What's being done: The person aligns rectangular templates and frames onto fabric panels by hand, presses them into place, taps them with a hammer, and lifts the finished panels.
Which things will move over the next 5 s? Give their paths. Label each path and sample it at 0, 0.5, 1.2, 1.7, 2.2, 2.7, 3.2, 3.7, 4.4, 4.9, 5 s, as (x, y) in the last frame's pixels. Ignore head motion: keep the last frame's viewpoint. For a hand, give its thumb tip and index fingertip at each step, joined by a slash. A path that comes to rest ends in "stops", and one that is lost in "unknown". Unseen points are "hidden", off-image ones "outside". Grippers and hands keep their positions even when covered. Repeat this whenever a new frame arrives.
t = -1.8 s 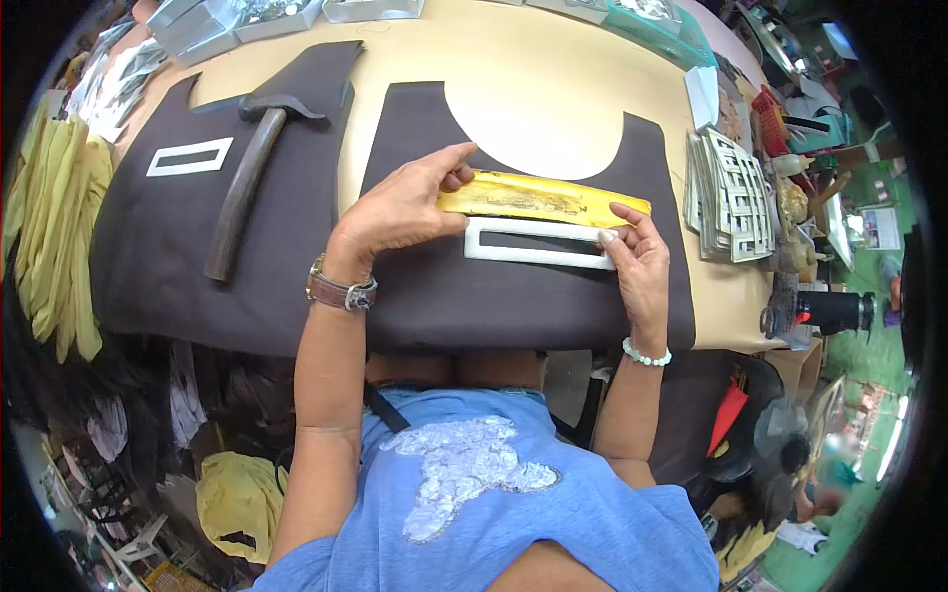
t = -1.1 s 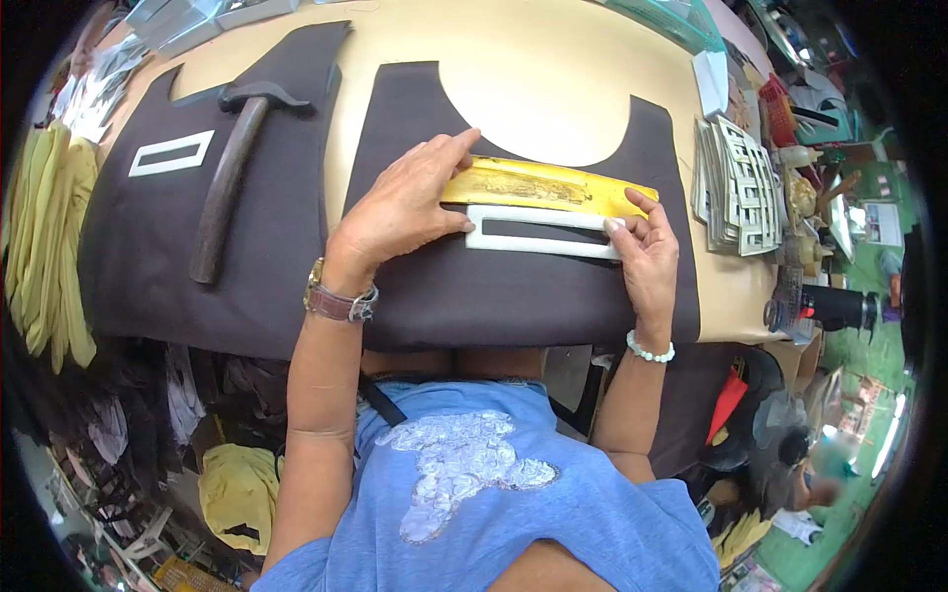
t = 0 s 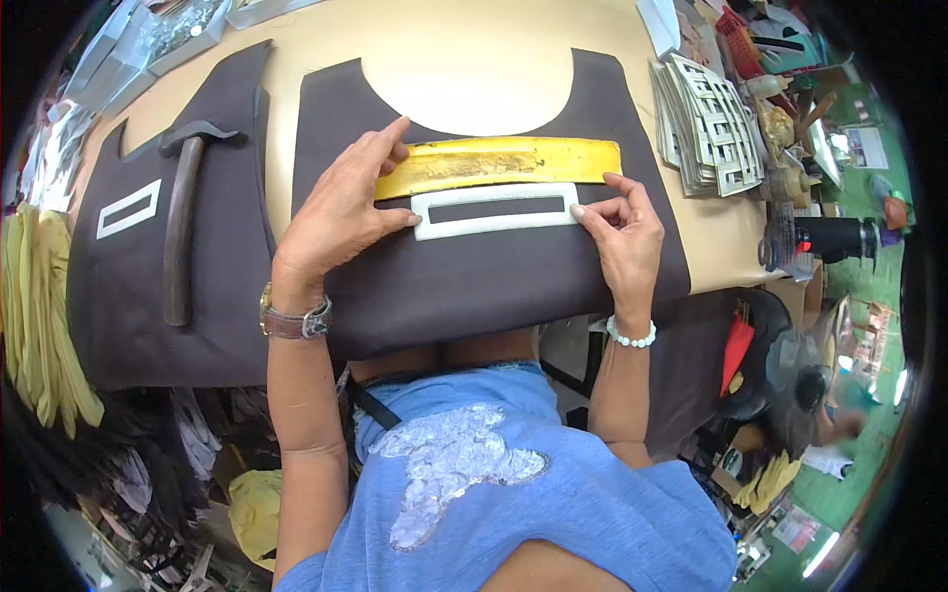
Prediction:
yellow strip template: (495, 161) (495, 161) (495, 161) (495, 161) (495, 161) (495, 161) (495, 161) (491, 153) (499, 45) (516, 16) (516, 16)
white rectangular frame: (495, 210) (497, 204) (503, 204) (498, 204) (502, 208) (495, 203) (495, 203) (495, 203) (495, 203) (504, 248) (488, 258)
dark fabric panel: (486, 247) (486, 247) (486, 247) (486, 247) (486, 247) (486, 247) (486, 247) (486, 247) (486, 247) (508, 264) (495, 289)
left hand: (413, 219)/(412, 117) (400, 249)/(427, 218) (393, 258)/(429, 214) (381, 255)/(426, 219) (384, 256)/(426, 214) (370, 274)/(370, 239) (406, 261)/(426, 217) (410, 254)/(425, 206) (408, 261)/(354, 209) (392, 297)/(392, 253) (324, 377)/(294, 328)
right hand: (580, 207)/(601, 182) (593, 208)/(591, 176) (404, 273)/(451, 186) (590, 216)/(625, 176) (534, 256)/(536, 206) (639, 216)/(649, 174) (567, 220)/(571, 171) (626, 126)/(646, 78) (496, 46)/(513, 11) (654, 204)/(665, 201) (701, 190)/(701, 177)

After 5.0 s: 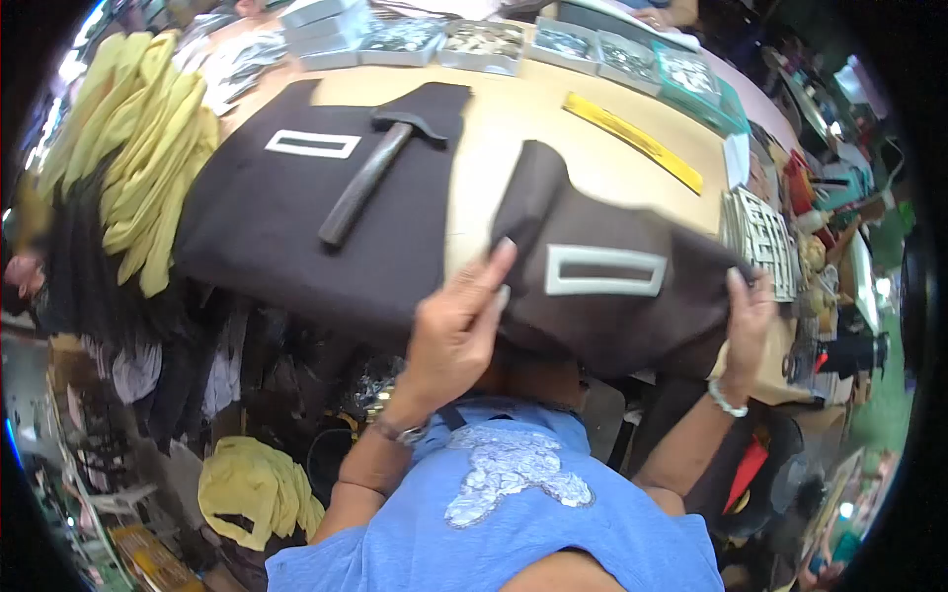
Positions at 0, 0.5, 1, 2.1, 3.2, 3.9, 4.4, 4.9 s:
white rectangular frame: (606, 271) (403, 173) (256, 127) (311, 137) stops
dark fabric panel: (600, 299) (250, 274) (300, 247) (324, 211) (338, 209) stops
hammer: (375, 167) (375, 167) hidden hidden hidden (523, 122) (379, 154) (381, 161)

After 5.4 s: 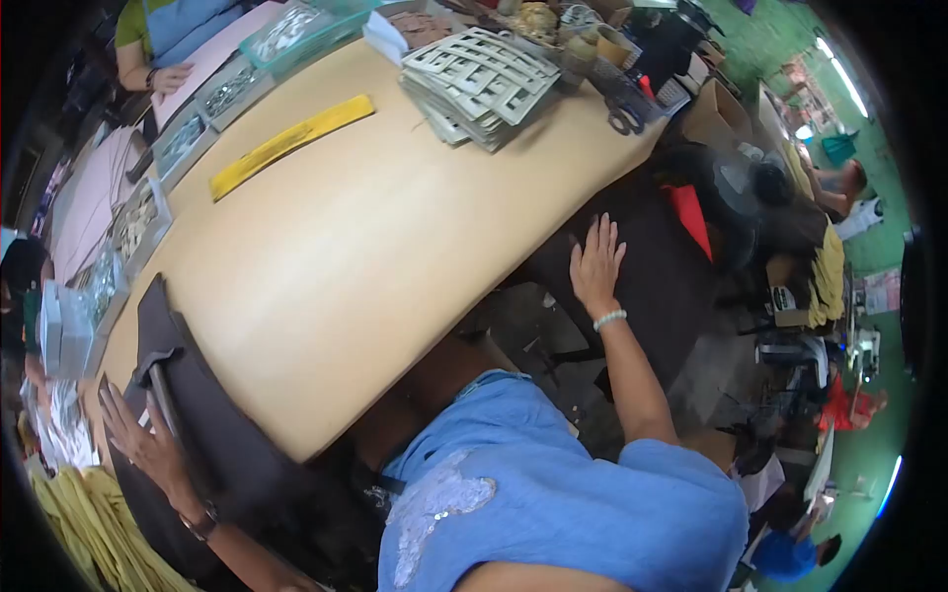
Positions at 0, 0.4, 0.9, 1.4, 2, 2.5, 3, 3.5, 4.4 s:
yellow strip template: (289, 144) (289, 144) (289, 144) (289, 144) (289, 144) (289, 144) (289, 144) (280, 142) (346, 302)
dark fabric panel: (644, 303) (651, 270) (664, 205) (429, 199) (368, 254) (373, 294) (386, 303) stops
left hand: (141, 400)/(110, 384) (317, 365)/(277, 324) (443, 333)/(397, 273) (336, 315)/(279, 297) (235, 341)/(197, 322) (418, 366)/(361, 334) (399, 324)/(347, 288) (367, 331)/(338, 301) (315, 375)/(266, 365)
right hand: (573, 241)/(596, 217) (577, 218)/(579, 202) (730, 148)/(704, 129) (320, 239)/(320, 196) (406, 255)/(430, 199) (397, 226)/(411, 169) (317, 163)/(322, 127) (276, 136)/(283, 126) (438, 222)/(442, 190)

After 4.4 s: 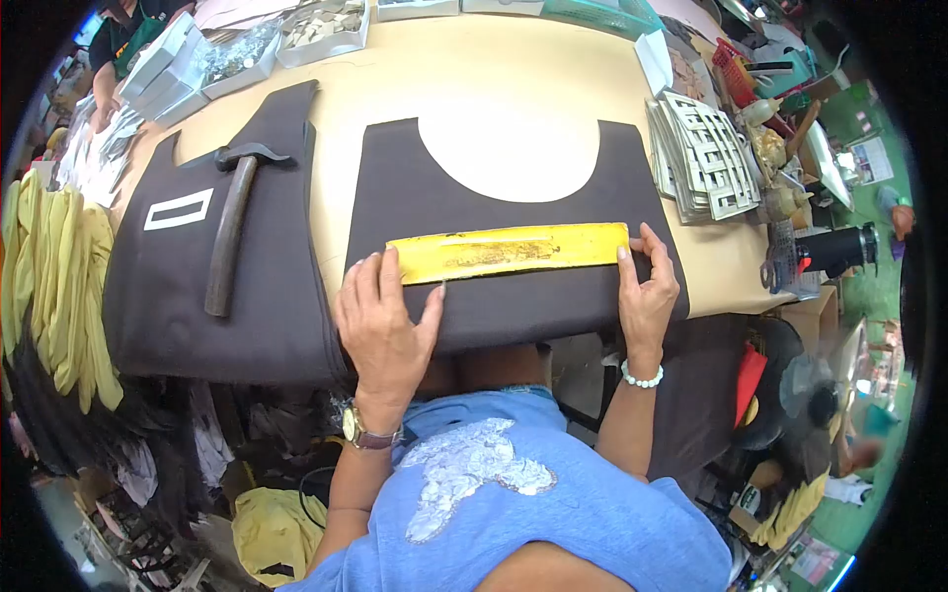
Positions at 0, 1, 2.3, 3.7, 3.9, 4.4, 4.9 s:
yellow strip template: (508, 250) (528, 224) stops
left hand: (430, 291)/(395, 247) (425, 268)/(414, 235) (427, 269)/(416, 239) (485, 266)/(504, 230) stops
right hand: (624, 250)/(643, 227) (642, 241)/(654, 221) (632, 243)/(634, 234) (735, 190)/(735, 181) (752, 187)/(756, 183) (737, 196)/(749, 192) (691, 99)/(706, 103)

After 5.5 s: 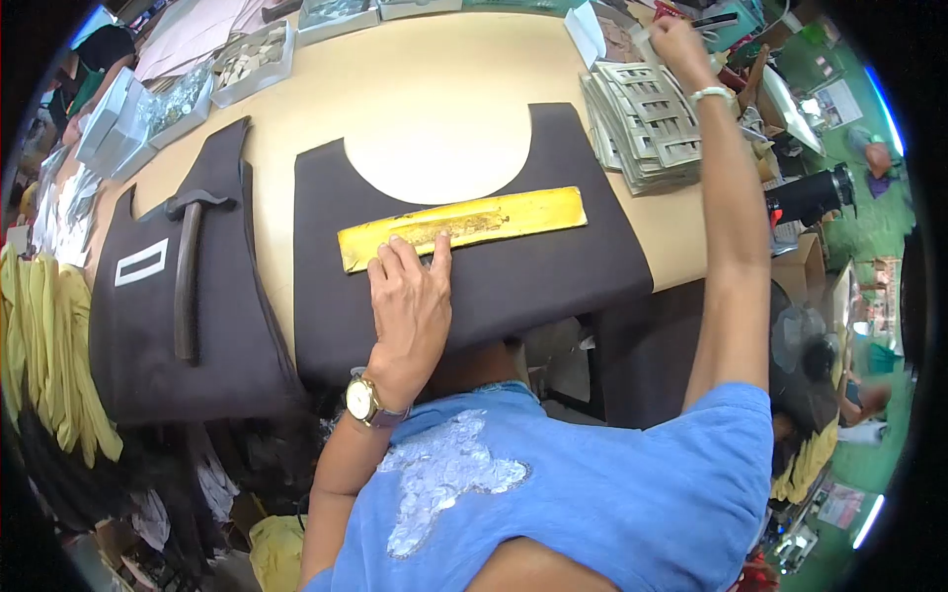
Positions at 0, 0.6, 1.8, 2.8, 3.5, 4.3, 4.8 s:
white rectangular frame: (652, 52) (512, 190) (469, 263) (471, 264) (463, 263) (478, 263) (472, 267)
left hand: (423, 274)/(438, 232) (371, 239)/(375, 207) (396, 281)/(380, 202) (394, 286)/(382, 202) (386, 313)/(413, 284) stops
right hand: (653, 30)/(654, 29) (587, 220)/(589, 195) (528, 240)/(531, 220) (547, 253)/(567, 230) (527, 268)/(536, 222) (400, 329)/(433, 251) (533, 266)/(570, 219)

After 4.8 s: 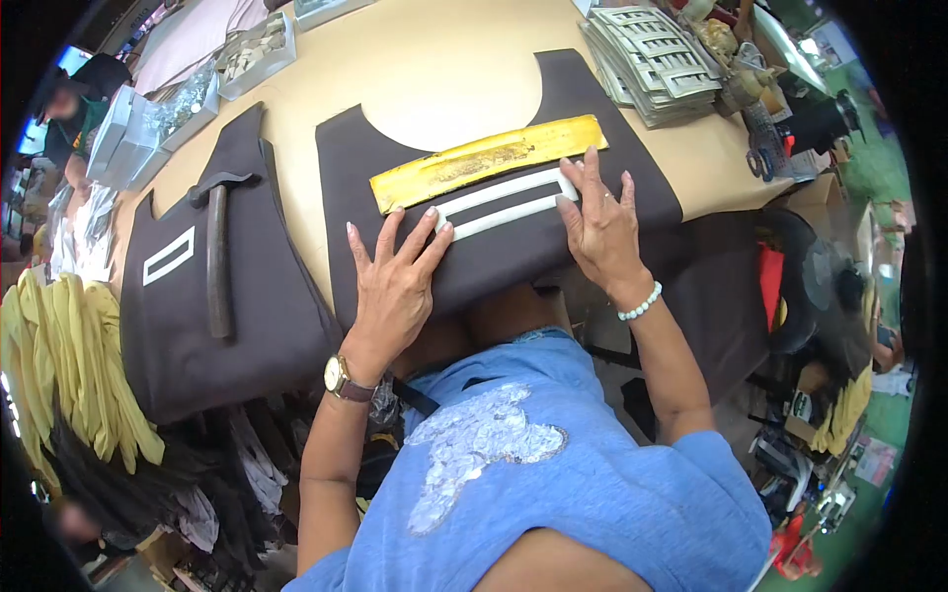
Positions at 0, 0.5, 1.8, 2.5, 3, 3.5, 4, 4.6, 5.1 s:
dark fabric panel: (496, 229) (496, 229) (497, 210) (137, 498) (209, 334) (242, 292) (239, 298) (233, 292) (230, 297)
white rectangular frame: (504, 203) (509, 203) (501, 211) (224, 258) (92, 307) (148, 257) (161, 259) (168, 250) (168, 250)
left hand: (421, 259)/(447, 227) (413, 267)/(450, 229) (401, 248)/(373, 223) unknown
right hand: (563, 196)/(591, 148) (493, 254)/(493, 225) (621, 146)/(648, 142) unknown

